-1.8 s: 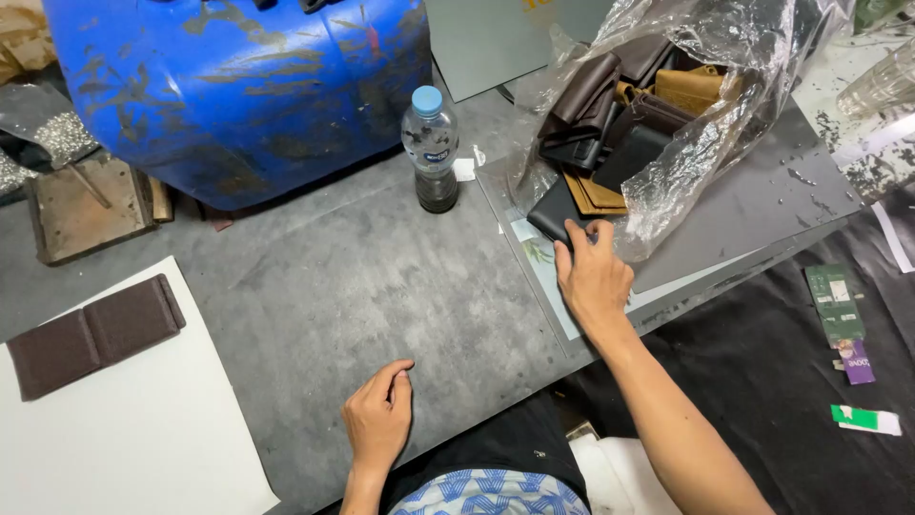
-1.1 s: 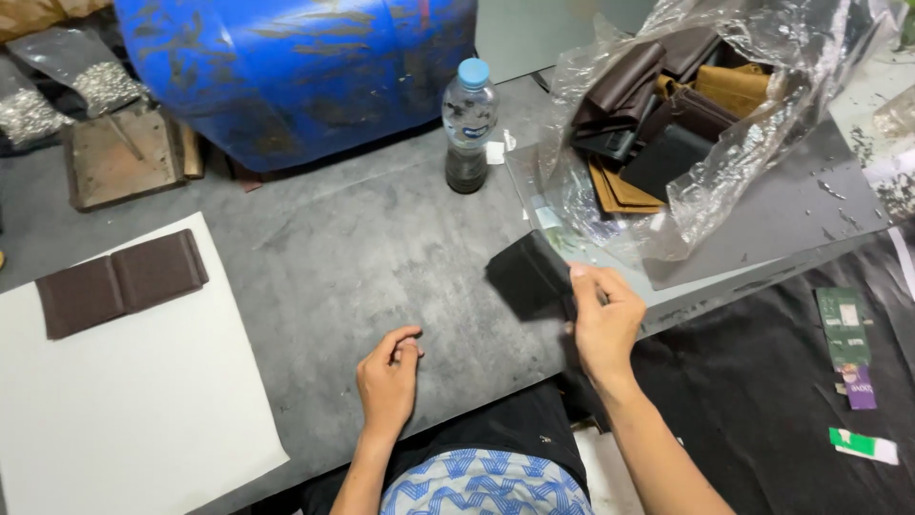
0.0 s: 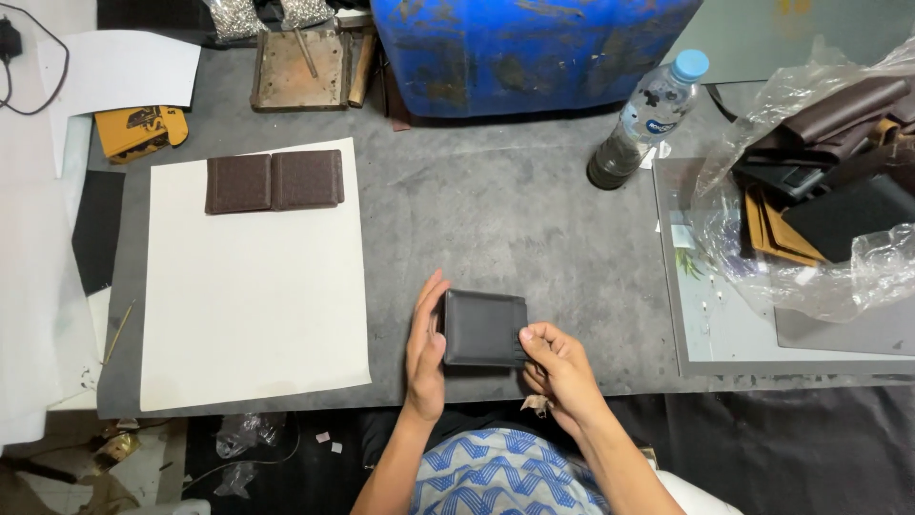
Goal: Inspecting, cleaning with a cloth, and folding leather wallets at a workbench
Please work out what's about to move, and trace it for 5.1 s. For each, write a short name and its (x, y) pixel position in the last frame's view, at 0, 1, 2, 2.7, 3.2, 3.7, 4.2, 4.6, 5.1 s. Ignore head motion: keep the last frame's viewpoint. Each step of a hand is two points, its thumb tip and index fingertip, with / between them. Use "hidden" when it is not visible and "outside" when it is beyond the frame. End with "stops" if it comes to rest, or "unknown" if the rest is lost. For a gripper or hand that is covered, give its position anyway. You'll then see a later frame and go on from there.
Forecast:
black leather bifold wallet: (485, 329) (451, 323) (419, 281) (518, 315) (498, 309) stops
black leather card holder: hidden hidden (517, 345) (494, 328) (477, 339) (451, 319) (469, 329) (454, 317) (434, 330)
small stained beige cloth: (535, 403) (497, 413) (532, 428) (520, 421) (538, 322) (464, 328) (469, 351) (451, 334) (441, 358)
left hand: (438, 333)/(449, 284) (376, 315)/(461, 269) (374, 266)/(411, 239) (447, 309)/(486, 275) (435, 296)/(498, 282) (398, 297)/(454, 259) (427, 299)/(472, 267) (408, 296)/(440, 255) (375, 307)/(411, 259)
right hand: (522, 333)/(528, 349) (476, 352)/(489, 387) (532, 375)/(524, 375) (513, 355)/(513, 378) (551, 329)/(557, 288) (451, 412)/(448, 355) (475, 366)/(465, 359) (461, 354)/(446, 345) (452, 372)/(437, 361)

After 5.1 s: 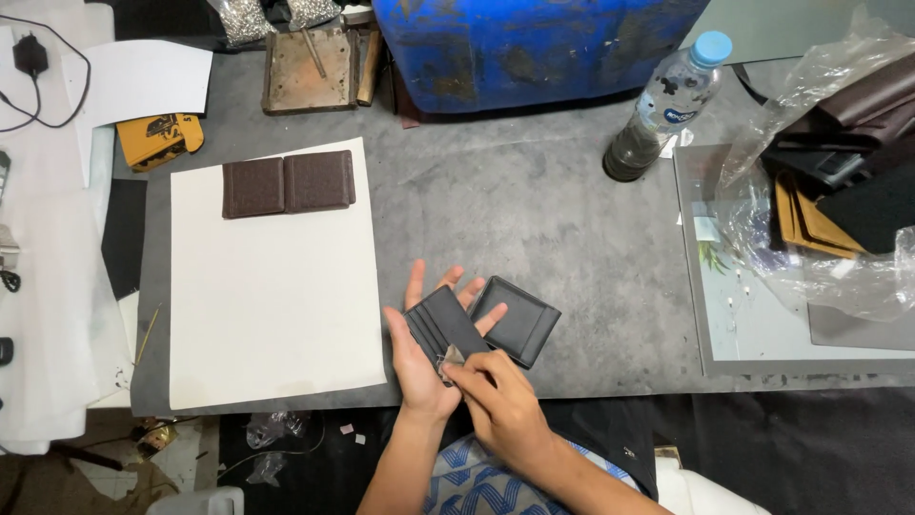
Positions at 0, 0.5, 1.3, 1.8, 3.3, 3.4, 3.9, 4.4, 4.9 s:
black leather card holder: (445, 332) (459, 337) (471, 328) (468, 333) (484, 365) (482, 364) (479, 344) (460, 320) (457, 356)
small stained beige cloth: (452, 360) (466, 325) (460, 364) (464, 371) (473, 319) (481, 318) (514, 360) (456, 353) (441, 331)
left hand: (385, 310)/(421, 260) (403, 306)/(460, 265) (403, 300)/(451, 257) (383, 314)/(444, 262) (455, 322)/(487, 326) (453, 313)/(488, 319) (443, 306)/(450, 312) (429, 308)/(482, 282) (431, 314)/(474, 268)
right hand: (464, 375)/(448, 365) (474, 329)/(464, 323) (466, 378)/(457, 372) (470, 387)/(461, 383) (485, 323)/(481, 317) (484, 330)/(479, 326) (534, 349)/(529, 344) (432, 433)/(441, 348) (429, 387)/(446, 294)

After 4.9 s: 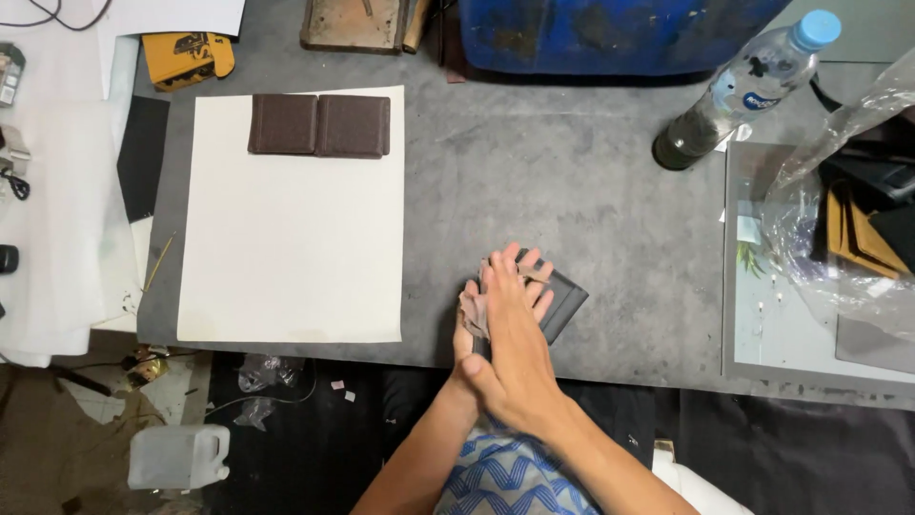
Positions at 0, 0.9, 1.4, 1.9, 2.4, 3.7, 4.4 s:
black leather bifold wallet: (556, 299) (556, 299) (556, 299) (556, 299) (556, 299) (543, 291) (531, 279)
black leather card holder: (482, 332) (482, 288) (479, 300) (468, 294) (458, 288) (409, 252) (409, 252)
small stained beige cloth: (483, 303) (501, 328) (521, 345) (534, 288) (535, 351) (544, 325) (532, 282)
left hand: (471, 285)/(516, 244) (454, 265)/(470, 268) (440, 276)/(471, 249) (480, 299)/(526, 261) (387, 263)/(442, 239) (506, 291)/(505, 281) (507, 306)/(507, 274)
right hand: (469, 358)/(489, 267) (514, 335)/(520, 314) (536, 321)/(533, 311) (475, 398)/(482, 305) (564, 356)/(545, 330) (544, 366)/(526, 331) (513, 312)/(526, 267)

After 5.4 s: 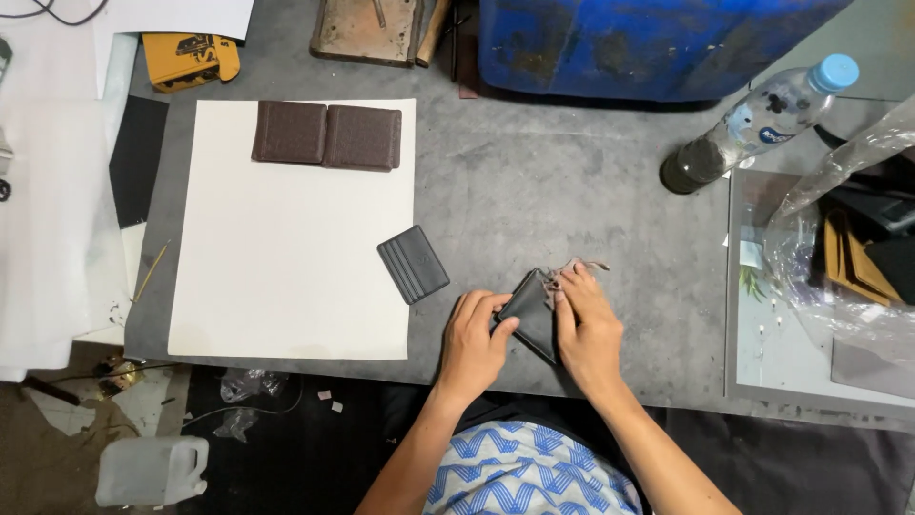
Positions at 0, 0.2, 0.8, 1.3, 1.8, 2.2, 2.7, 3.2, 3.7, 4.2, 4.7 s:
black leather bifold wallet: (532, 315) (545, 320) (543, 343) (540, 343) (545, 343) (541, 327) (603, 273) (609, 260) (625, 321) (645, 344) (633, 349)
small stained beige cloth: (565, 276) (581, 285) (583, 331) (585, 325) (589, 325) (658, 295) (906, 138) (693, 247) (664, 278) (683, 310) (666, 308)
left hand: (517, 318)/(510, 300) (532, 324)/(531, 307) (540, 320)/(534, 363) (538, 324)/(550, 329) (546, 324)/(569, 318) (527, 298)/(552, 295) (591, 246)/(606, 256) (586, 235)/(590, 203) (639, 274)/(634, 276) (670, 303)/(667, 305) (637, 284)/(641, 292)
right hand: (558, 294)/(558, 277) (584, 293)/(577, 284) (601, 332)/(585, 310) (578, 340)/(558, 305) (581, 341)/(556, 312) (740, 279)/(674, 262) outside (718, 235)/(699, 225) (690, 265)/(668, 253) (683, 291)/(680, 281) (685, 323)/(674, 308)

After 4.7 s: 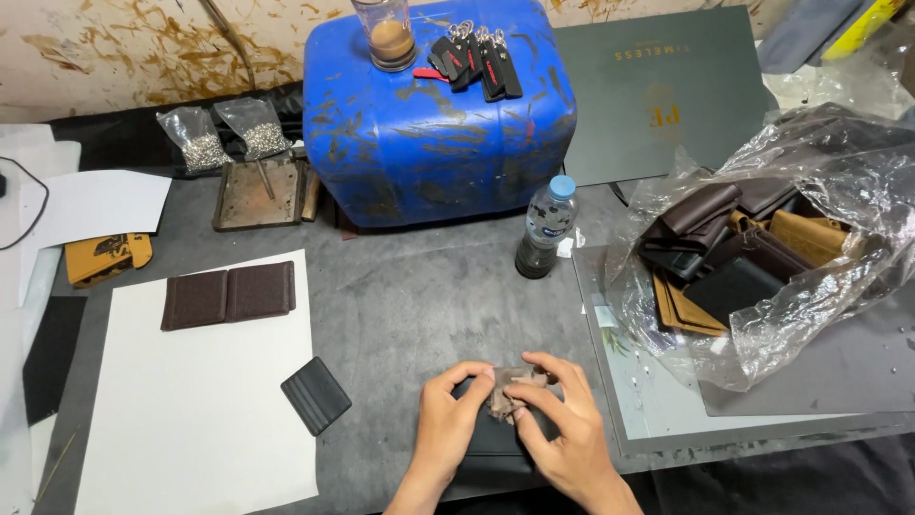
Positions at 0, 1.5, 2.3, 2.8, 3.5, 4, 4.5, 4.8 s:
black leather bifold wallet: (496, 436) (477, 400) (458, 453) (462, 456) (456, 452) (446, 422) (450, 413) (445, 420)
small stained beige cloth: (512, 392) (586, 200) (526, 365) (533, 362) (560, 220) (551, 179) (581, 198) (502, 388)
clear plastic bottle with blue cap: (546, 229) (552, 229) (458, 339) (464, 330) (513, 246) (520, 209) stops
left hand: (490, 374)/(499, 380) (457, 360)/(473, 358) (430, 407)/(451, 404) (439, 411)/(459, 408) (434, 407)/(452, 399) (426, 392)/(426, 376) (429, 383)/(442, 373) (414, 396)/(436, 377)
right hand: (522, 403)/(509, 392) (571, 201)/(584, 179) (537, 337)/(533, 334) (542, 337)/(542, 330) (537, 216)/(550, 193) (535, 176)/(544, 158) (591, 193)/(580, 180) (497, 374)/(499, 360)

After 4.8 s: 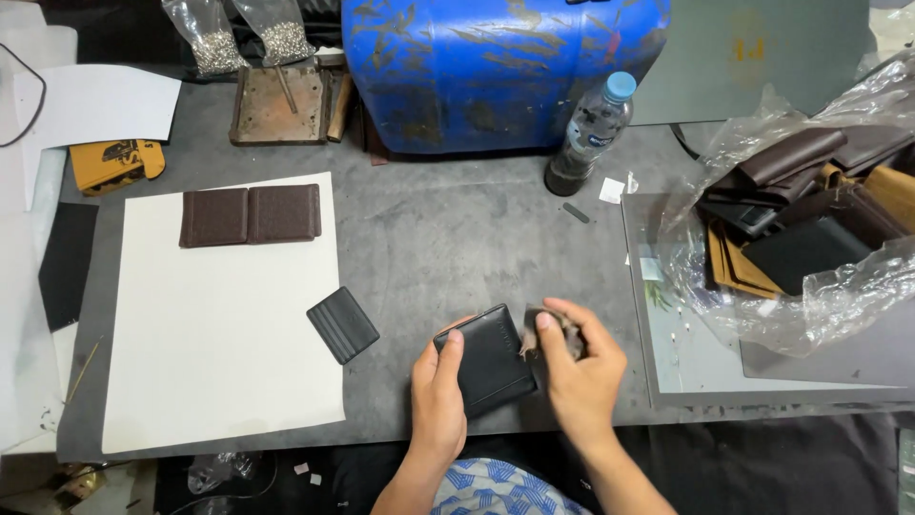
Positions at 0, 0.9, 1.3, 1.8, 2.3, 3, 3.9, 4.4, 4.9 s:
black leather bifold wallet: (486, 360) (483, 384) (482, 378) (479, 381) (479, 374) (481, 377) (457, 361) (448, 358) (447, 350)
small stained beige cloth: (549, 333) (502, 337) (486, 357) (486, 351) (494, 336) (505, 330) (481, 348) (468, 358) (463, 346)
left hand: (455, 334)/(477, 317) (472, 370)/(482, 347) (463, 368)/(475, 346) (465, 368)/(476, 343) (468, 362)/(479, 338) (460, 364)/(475, 343) (414, 348)/(462, 324) (389, 345)/(437, 311) (382, 347)/(424, 300)
right hand: (545, 319)/(547, 305) (515, 352)/(506, 334) (480, 386)/(479, 364) (478, 378)/(482, 356) (495, 361)/(492, 339) (518, 334)/(509, 317) (452, 408)/(456, 355) (451, 441)/(459, 372) (441, 435)/(443, 362)

